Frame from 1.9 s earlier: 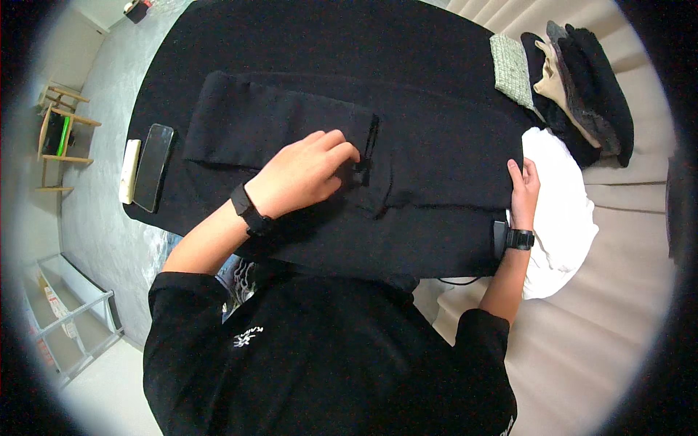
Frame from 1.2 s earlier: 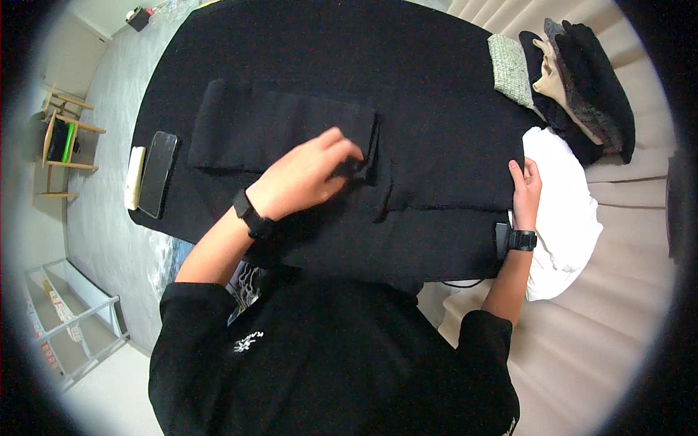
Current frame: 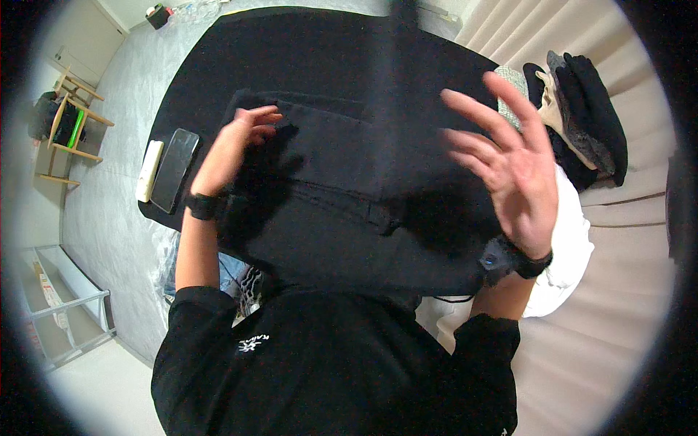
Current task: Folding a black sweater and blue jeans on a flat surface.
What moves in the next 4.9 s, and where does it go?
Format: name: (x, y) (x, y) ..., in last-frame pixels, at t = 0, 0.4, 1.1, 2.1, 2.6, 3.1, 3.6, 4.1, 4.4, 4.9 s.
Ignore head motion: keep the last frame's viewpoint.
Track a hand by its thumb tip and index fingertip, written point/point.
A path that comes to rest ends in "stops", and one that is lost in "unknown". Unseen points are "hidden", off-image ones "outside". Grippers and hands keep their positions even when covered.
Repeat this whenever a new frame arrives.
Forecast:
black trousers: (338, 153) (315, 161) (311, 139) (550, 192) (565, 206) (551, 253) (564, 219) (575, 215) (561, 193) (557, 197)
left hand: (245, 114)/(271, 110) (247, 138)/(242, 101) (237, 126)/(229, 107) (532, 183)/(524, 165) (539, 175)/(533, 178) (527, 240)/(529, 236) (544, 217)/(546, 211) (563, 198)/(557, 195) (539, 175)/(535, 181) (533, 183)/(528, 192)
right hand: (513, 148)/(499, 89) (382, 176)/(403, 137) (355, 172)/(382, 144) (586, 242)/(588, 238) (595, 250)/(596, 240) (575, 298)/(583, 291) (599, 251)/(601, 243) (610, 250)/(614, 242) (590, 232)/(591, 225) (586, 214)/(599, 200)

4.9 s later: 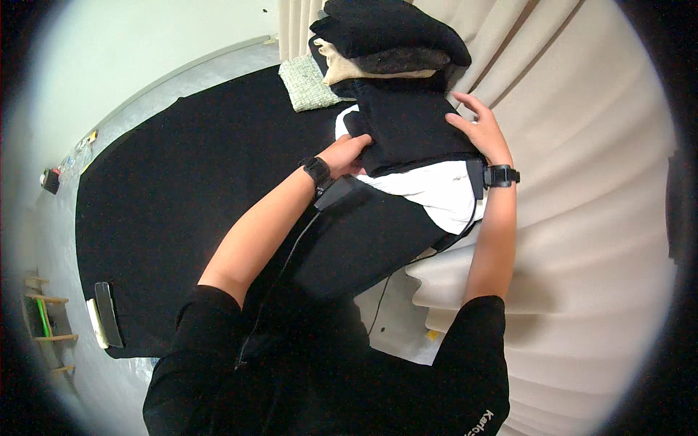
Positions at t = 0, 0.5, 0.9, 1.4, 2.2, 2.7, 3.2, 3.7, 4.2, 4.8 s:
black trousers: (411, 129) (433, 138) stops
blue jeans with striped waistband: (173, 383) (173, 383) (173, 383) (173, 383) (184, 384) (181, 392) (176, 399) (178, 395) (174, 400) (156, 421)
left hand: (370, 139)/(375, 149) (300, 203)/(304, 196) (174, 338)/(175, 333) (202, 391)/(198, 396) (217, 404)/(214, 410) (213, 403)/(212, 403) (207, 403)/(204, 402) (204, 401)/(207, 400) (198, 402)/(200, 404) unknown
right hand: (449, 120)/(458, 95) (380, 153)/(372, 135) (276, 230)/(279, 227) (280, 217)/(283, 213) (273, 212)/(274, 208) (275, 209)/(274, 206) (276, 209)/(275, 206) (276, 210)/(274, 207) stops

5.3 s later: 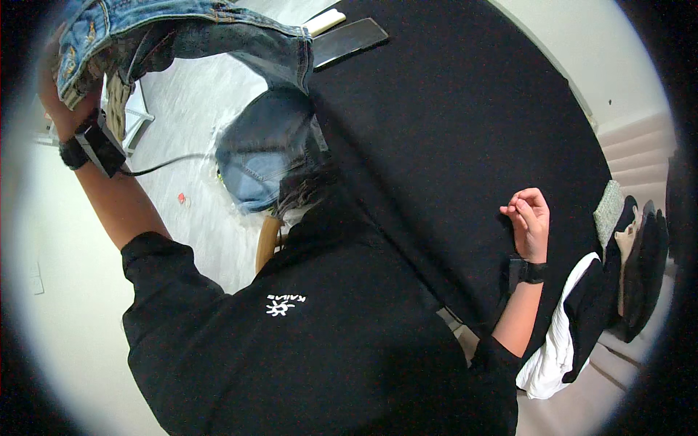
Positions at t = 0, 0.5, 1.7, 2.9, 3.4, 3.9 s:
blue jeans with striped waistband: (251, 44) (395, 63) (447, 158) (412, 142) (439, 101) (443, 143)
right hand: (519, 199)/(520, 196) (496, 197)/(580, 125) (588, 208)/(580, 199) (599, 218)/(596, 210) (604, 305)/(604, 291) (549, 317)/(556, 307)

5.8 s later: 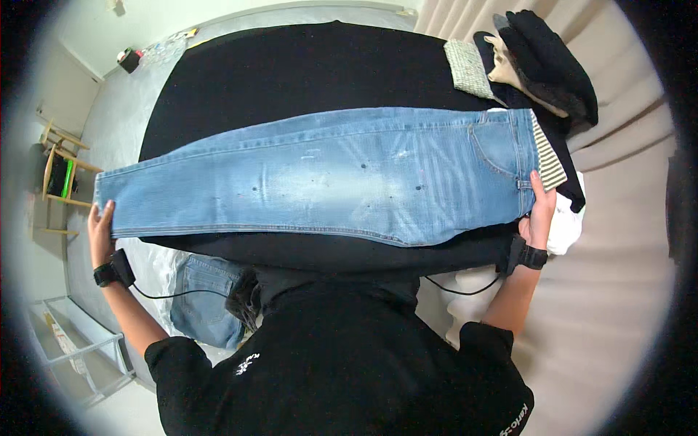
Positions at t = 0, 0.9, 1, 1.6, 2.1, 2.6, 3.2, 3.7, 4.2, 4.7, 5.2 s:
blue jeans with striped waistband: (327, 180) (351, 187) (351, 187) (336, 188) (308, 109) (333, 112) (323, 113) (372, 161) (381, 146) (393, 164) (376, 168)
left hand: (108, 202)/(104, 197) (115, 223)/(115, 209) (112, 218)/(113, 206) (121, 186)/(119, 191) (85, 137)/(84, 133) (124, 138)/(120, 131) (89, 151)/(91, 141) (89, 212)/(88, 202) (92, 230)/(109, 207) (109, 224)/(100, 208) (88, 195)/(80, 180)
right hand: (534, 174)/(538, 165) (529, 207)/(539, 176) (529, 199)/(545, 167) (511, 156)/(526, 148) (549, 104)/(553, 103) (493, 123)/(509, 96) (512, 111)/(518, 103) (551, 185)/(553, 173) (551, 190)/(542, 174) (538, 197)/(546, 182) (545, 182)/(541, 179)

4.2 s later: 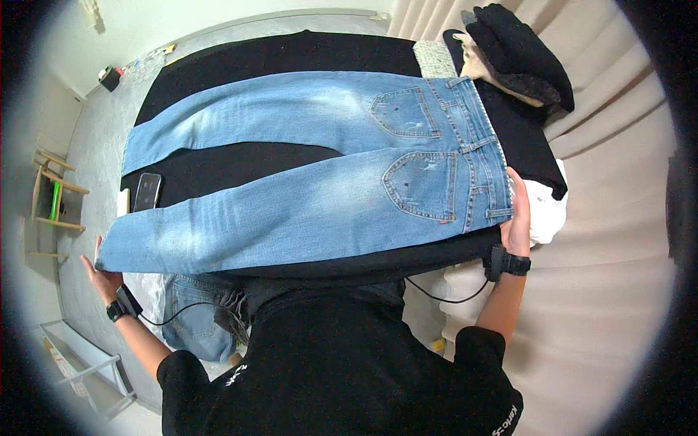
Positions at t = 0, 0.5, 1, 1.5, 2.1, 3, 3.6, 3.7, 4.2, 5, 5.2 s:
blue jeans with striped waistband: (349, 158) (363, 173) (346, 178) (341, 164) (337, 164) (343, 164) (337, 163) (337, 164) (337, 164) (357, 177) (359, 173)
left hand: (86, 258)/(99, 235) (101, 252)/(91, 237) (79, 225)/(70, 211) (110, 233)/(106, 220) (175, 159)/(180, 145) (189, 134)/(190, 121) (176, 150)/(175, 138) (177, 142)/(176, 131) (257, 140)/(264, 143) (269, 152)/(274, 155) (270, 153)/(275, 156)
right hand: (520, 185)/(510, 170) (509, 191)/(517, 176) (515, 177)/(512, 173) (499, 191)/(498, 188) (509, 184)/(509, 177) (428, 217)/(431, 211) (366, 127)/(362, 125) (365, 128)/(362, 125) (368, 133)/(366, 130) (366, 166)/(369, 152) (366, 158)/(369, 152)

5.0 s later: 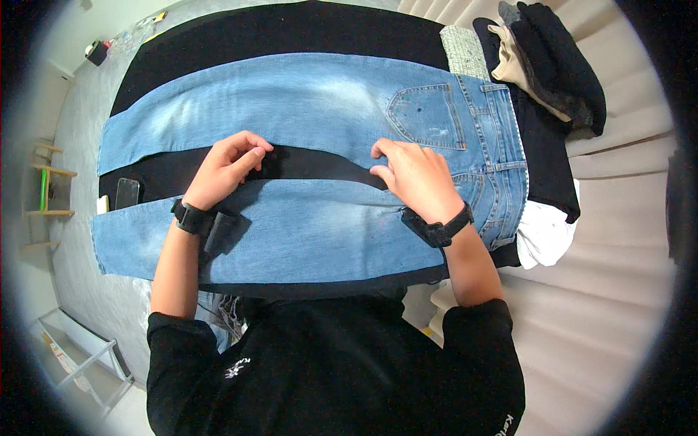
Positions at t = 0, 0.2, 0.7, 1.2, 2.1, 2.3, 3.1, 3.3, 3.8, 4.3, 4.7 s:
blue jeans with striped waistband: (365, 180) (368, 176) (363, 172) (363, 172) (353, 163) (358, 166) stops
left hand: (262, 151)/(268, 153) (263, 152)/(269, 154) (264, 151)/(269, 153) (257, 145)/(256, 135) (105, 146)/(97, 145) (98, 133)/(95, 136) (235, 121)/(241, 118) (236, 123)/(240, 121) (237, 133)/(240, 133) stops
right hand: (378, 171)/(382, 154) (379, 163)/(383, 156) (411, 140)/(410, 134) (418, 143)/(420, 142) (418, 131)/(418, 134) (424, 131)/(424, 135) (422, 129)/(419, 129) (423, 131)/(421, 131) (431, 140)/(434, 137) (427, 152)/(434, 151) (421, 155)/(428, 155)

